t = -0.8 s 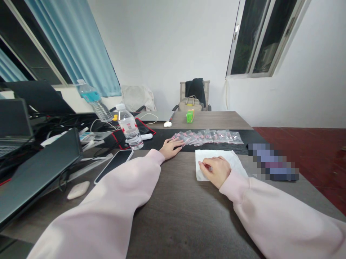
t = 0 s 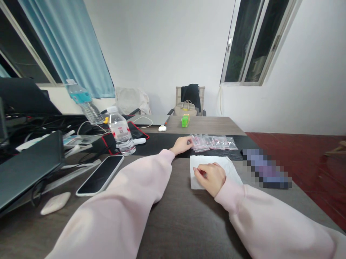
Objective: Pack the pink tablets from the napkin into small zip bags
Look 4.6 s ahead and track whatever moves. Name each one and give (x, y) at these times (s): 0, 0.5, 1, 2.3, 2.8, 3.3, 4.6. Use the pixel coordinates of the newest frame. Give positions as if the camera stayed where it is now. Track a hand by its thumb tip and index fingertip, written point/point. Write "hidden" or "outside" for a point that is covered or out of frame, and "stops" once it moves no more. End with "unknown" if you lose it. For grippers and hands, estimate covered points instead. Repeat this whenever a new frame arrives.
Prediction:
left hand: (193, 144)/(194, 144) (204, 145)/(206, 139) (209, 149)/(207, 140) unknown
right hand: (195, 168)/(201, 179) (220, 139)/(224, 140) (213, 136)/(212, 140) (223, 138)/(226, 140) (219, 145)/(230, 154) (211, 154)/(214, 162) (212, 150)/(217, 159)

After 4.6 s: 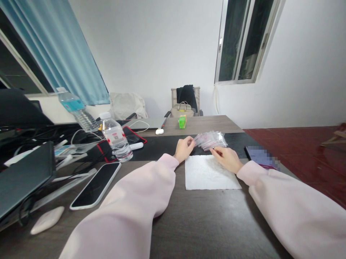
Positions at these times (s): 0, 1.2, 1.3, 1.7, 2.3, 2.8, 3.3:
single small clear zip bag: (197, 141) (208, 153) (208, 153) (207, 154) (207, 155) (208, 155) (202, 143)
left hand: (194, 142)/(196, 144) (207, 156)/(204, 155) (206, 154)/(205, 154) (207, 157)/(204, 155) (206, 156)/(203, 156) (207, 156)/(204, 156) (200, 146)/(200, 148)
right hand: (211, 150)/(217, 158) (207, 152)/(210, 157) (208, 151)/(209, 156) stops

